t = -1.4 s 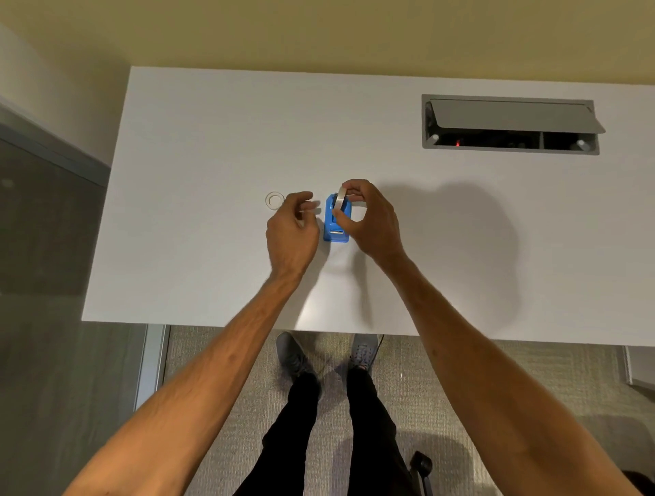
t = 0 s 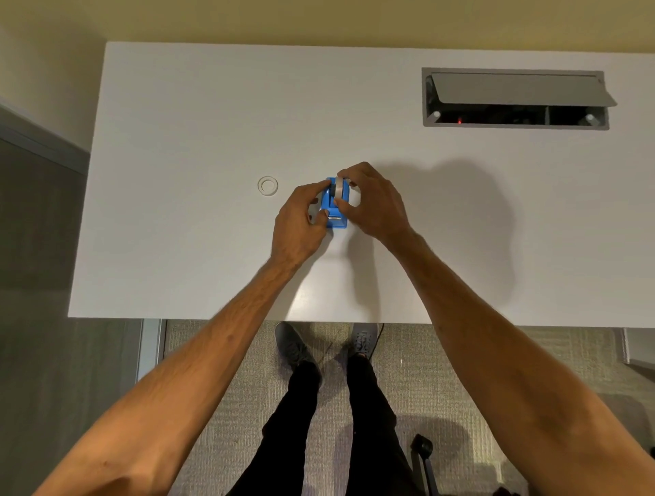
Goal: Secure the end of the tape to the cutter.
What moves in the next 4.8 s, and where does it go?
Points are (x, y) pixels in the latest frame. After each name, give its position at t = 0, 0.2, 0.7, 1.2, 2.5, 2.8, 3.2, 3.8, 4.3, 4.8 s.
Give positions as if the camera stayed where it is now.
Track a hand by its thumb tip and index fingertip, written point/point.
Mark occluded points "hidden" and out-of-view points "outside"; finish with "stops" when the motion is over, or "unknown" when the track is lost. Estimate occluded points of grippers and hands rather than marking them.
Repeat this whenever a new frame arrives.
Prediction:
left hand: (325, 210)/(322, 183) (326, 207)/(321, 180) (328, 199)/(324, 183) (326, 197)/(324, 181) (342, 222)/(329, 176) stops
right hand: (339, 198)/(345, 179) (336, 199)/(343, 178) (335, 201)/(343, 181) (333, 200)/(342, 173) (341, 182)/(344, 183) (344, 178)/(345, 180) (345, 189)/(347, 193) (350, 217)/(347, 217) (346, 225)/(347, 223) (344, 225)/(346, 222)

